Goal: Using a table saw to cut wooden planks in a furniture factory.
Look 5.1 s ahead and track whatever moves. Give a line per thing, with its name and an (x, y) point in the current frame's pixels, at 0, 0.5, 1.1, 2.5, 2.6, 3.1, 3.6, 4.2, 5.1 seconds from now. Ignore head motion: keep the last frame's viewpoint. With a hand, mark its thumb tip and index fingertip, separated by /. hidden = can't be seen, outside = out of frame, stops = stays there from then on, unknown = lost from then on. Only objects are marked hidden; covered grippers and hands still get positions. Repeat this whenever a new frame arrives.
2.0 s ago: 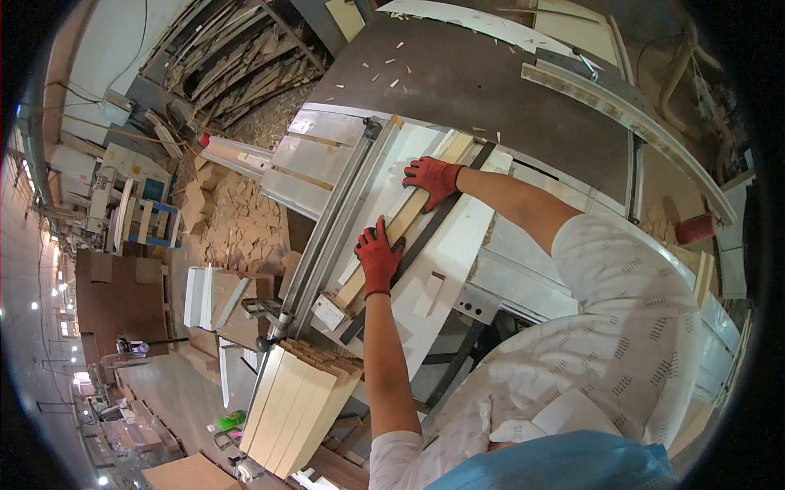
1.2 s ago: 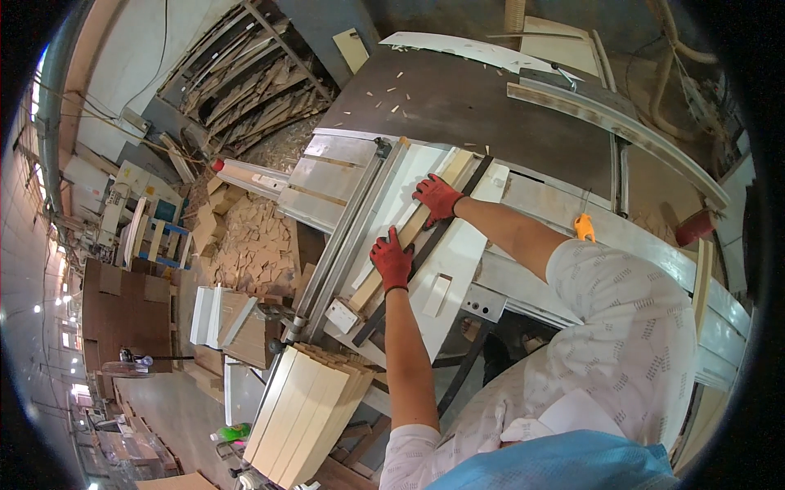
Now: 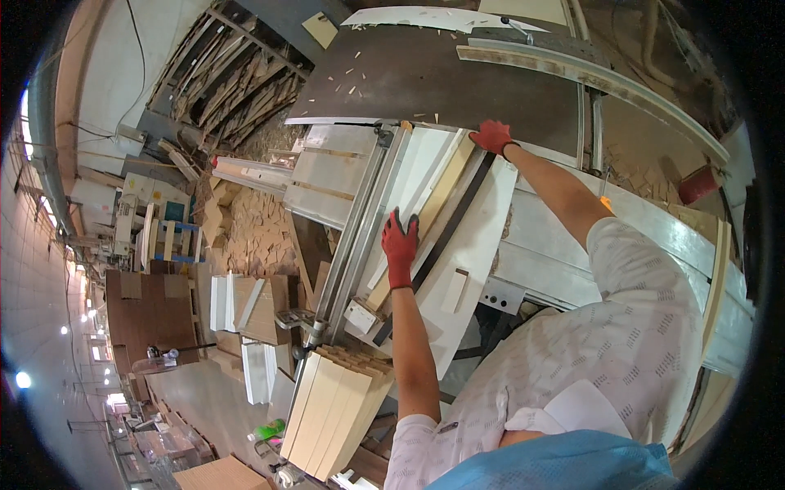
long pale wooden plank: (430, 213) (429, 195) (369, 183) (421, 228) (433, 217) (429, 214) (436, 205) stops
left hand: (415, 221)/(395, 207) (422, 202)/(417, 189) (368, 227)/(355, 210) (388, 285)/(369, 287) (415, 262)/(395, 251) (419, 256)/(406, 236) (419, 256)/(407, 238) (425, 243)/(416, 225) (427, 247)/(414, 229)
right hand: (470, 135)/(482, 130) (483, 111)/(478, 111) (425, 217)/(426, 177) (458, 197)/(432, 182) (462, 193)/(438, 177) (460, 168)/(450, 136) (479, 113)/(482, 110) (478, 117)/(483, 117) (484, 106)/(491, 100)

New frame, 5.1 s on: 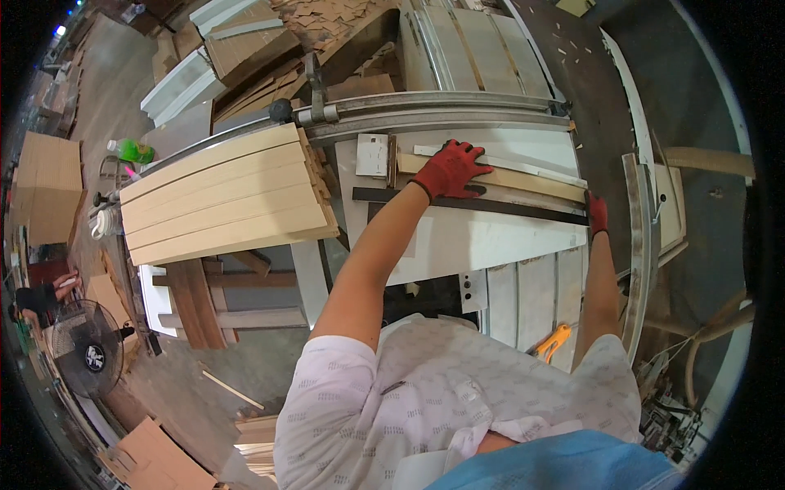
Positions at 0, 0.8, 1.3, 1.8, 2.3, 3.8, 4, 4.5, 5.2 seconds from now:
orange air blow gun: (554, 341) (555, 336) (493, 275) (587, 229) (620, 265) (595, 353) (581, 323) (515, 350) (558, 327)
left hand: (478, 192)/(489, 170) (455, 184)/(478, 165) (448, 179)/(473, 161) (452, 179)/(475, 160) (456, 182)/(475, 164) (449, 177)/(474, 159) (450, 179)/(472, 158) (452, 181)/(476, 163) (455, 182)/(477, 164)
right hand: (586, 190)/(590, 193) (530, 336)/(550, 346) (486, 284)/(476, 276) (581, 228)/(566, 227) (615, 271)/(601, 257) (578, 346)/(570, 346) (575, 324)/(557, 322) (507, 358)/(503, 360) (563, 272)/(569, 280)

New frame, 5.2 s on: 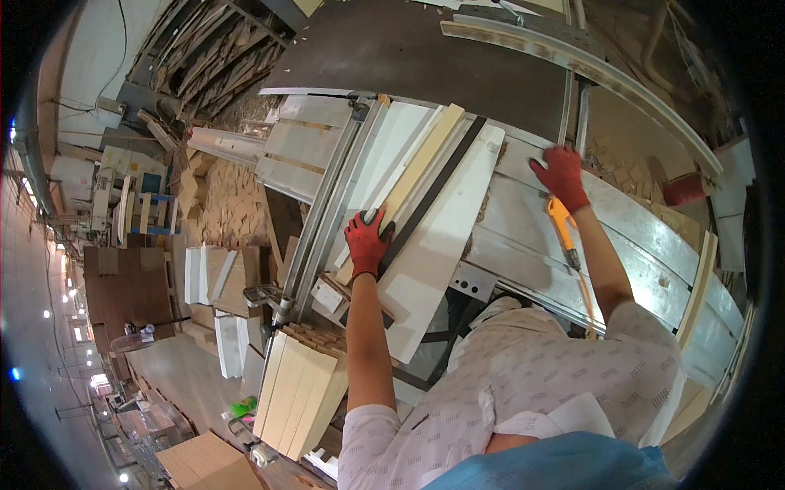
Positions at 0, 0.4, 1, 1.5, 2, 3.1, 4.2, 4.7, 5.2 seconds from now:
long pale wooden plank: (404, 187) (405, 190) (403, 192) (405, 194) (407, 193) (403, 192) (395, 203) (396, 194) (396, 191)
left hand: (391, 230)/(383, 206) (394, 232)/(386, 205) (398, 229)/(387, 203) (397, 228)/(389, 205) (401, 228)/(383, 204) (390, 236)/(363, 216) (392, 231)/(365, 215) (396, 219)/(366, 205) (393, 215)/(367, 201)
right hand: (531, 166)/(546, 159) (466, 113)/(472, 108) (437, 166)/(400, 155) (438, 176)/(401, 158) (433, 181)/(408, 159) (426, 182)/(404, 160) (428, 181)/(402, 158) (421, 179)/(405, 143) (421, 176)/(406, 144)

